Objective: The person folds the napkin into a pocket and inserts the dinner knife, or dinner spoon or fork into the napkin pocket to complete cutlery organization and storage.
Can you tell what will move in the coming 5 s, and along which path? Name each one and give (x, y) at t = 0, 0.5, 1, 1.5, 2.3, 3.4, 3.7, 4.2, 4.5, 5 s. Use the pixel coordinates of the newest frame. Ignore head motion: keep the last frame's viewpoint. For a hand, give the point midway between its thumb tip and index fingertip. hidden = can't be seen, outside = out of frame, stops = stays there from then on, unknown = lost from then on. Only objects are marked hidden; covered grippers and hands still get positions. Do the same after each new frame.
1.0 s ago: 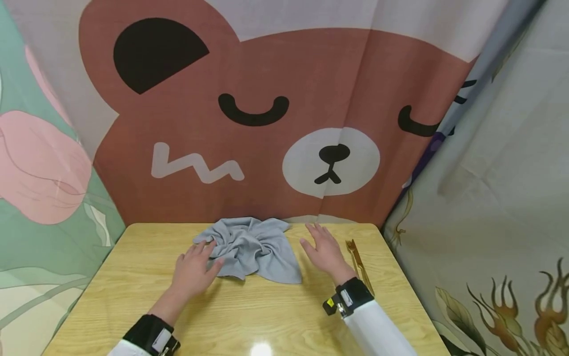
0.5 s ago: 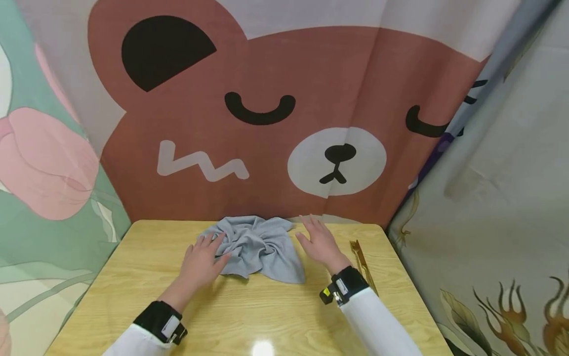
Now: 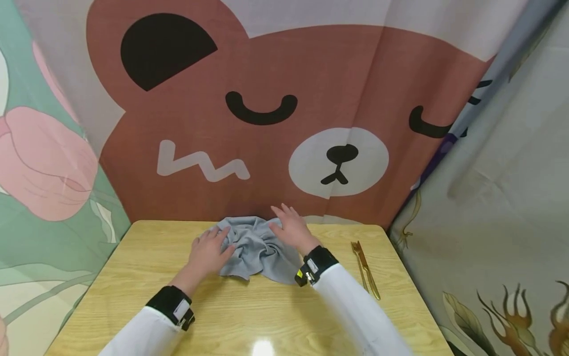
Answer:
light gray-blue cloth napkin: (254, 247) (248, 245) (248, 245) (252, 251) (265, 267) (274, 280) (273, 279) (277, 280) stops
left hand: (234, 237) (237, 246) (237, 252) (242, 257) (256, 274) (266, 287) (264, 280) (234, 245) (233, 253) (226, 260)
right hand: (273, 217) (256, 239) (254, 249) (258, 253) (273, 269) (282, 282) (283, 273) (307, 236) (314, 243) (321, 254)

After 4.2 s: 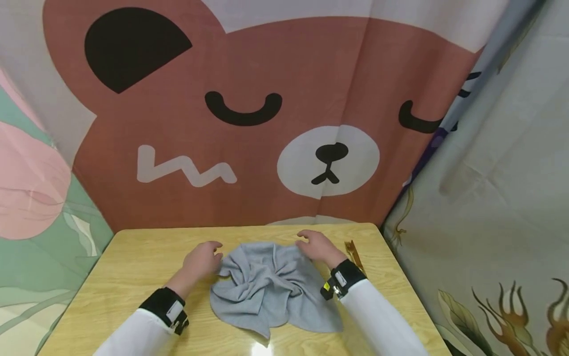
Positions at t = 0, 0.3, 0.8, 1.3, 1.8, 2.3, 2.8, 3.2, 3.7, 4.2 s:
light gray-blue cloth napkin: (269, 287) (269, 286) (270, 287) (268, 285) (269, 278) (269, 276) (268, 275) (268, 275) (267, 282) (268, 287)
left hand: (223, 252) (222, 260) (215, 268) (196, 261) (193, 244) (200, 240) (225, 245) (237, 259) (228, 266) (230, 265)
right hand: (298, 239) (307, 245) (314, 257) (323, 248) (325, 223) (327, 224) (316, 222) (291, 252) (302, 264) (307, 274)

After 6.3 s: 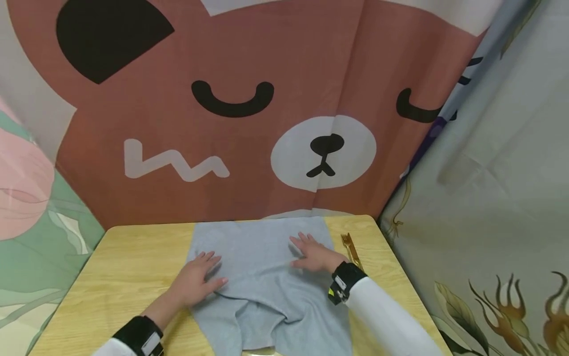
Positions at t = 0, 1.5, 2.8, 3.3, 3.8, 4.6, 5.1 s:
left hand: (225, 268) (202, 305) (222, 276) unknown
right hand: (293, 250) (305, 281) unknown

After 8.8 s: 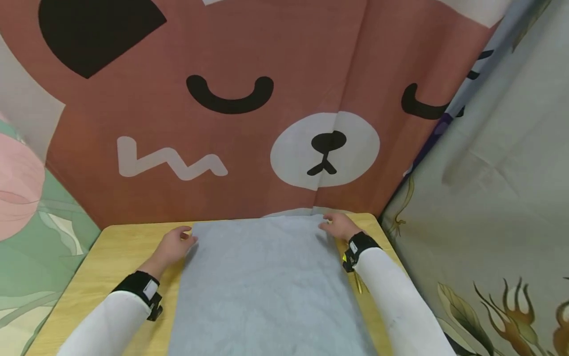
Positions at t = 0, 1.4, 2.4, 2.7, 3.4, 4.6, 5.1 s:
light gray-blue cloth napkin: (263, 285) (262, 284) (264, 282) (265, 279) (266, 284) (272, 307) (273, 314)
left hand: (195, 234) (198, 225) (194, 215) (188, 210) (184, 230) (181, 343) outside
right hand: (324, 222) (321, 214) (329, 204) (334, 196) (344, 209) (374, 294) (371, 316)

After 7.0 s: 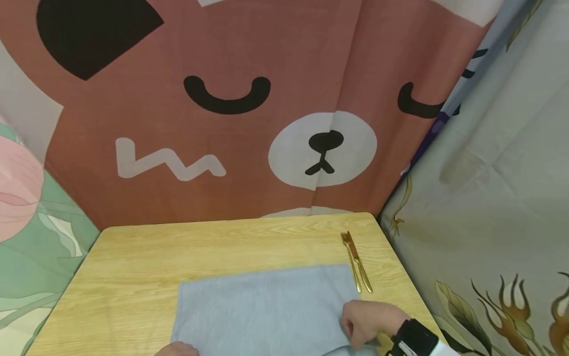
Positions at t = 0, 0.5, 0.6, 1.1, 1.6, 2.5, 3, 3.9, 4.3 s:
light gray-blue cloth napkin: (269, 316) (268, 320) (268, 320) (268, 320) (267, 317) (259, 292) (257, 290) (256, 284) (257, 284)
right hand: (357, 345) outside outside (333, 305) (325, 295) (314, 272) (315, 271) unknown

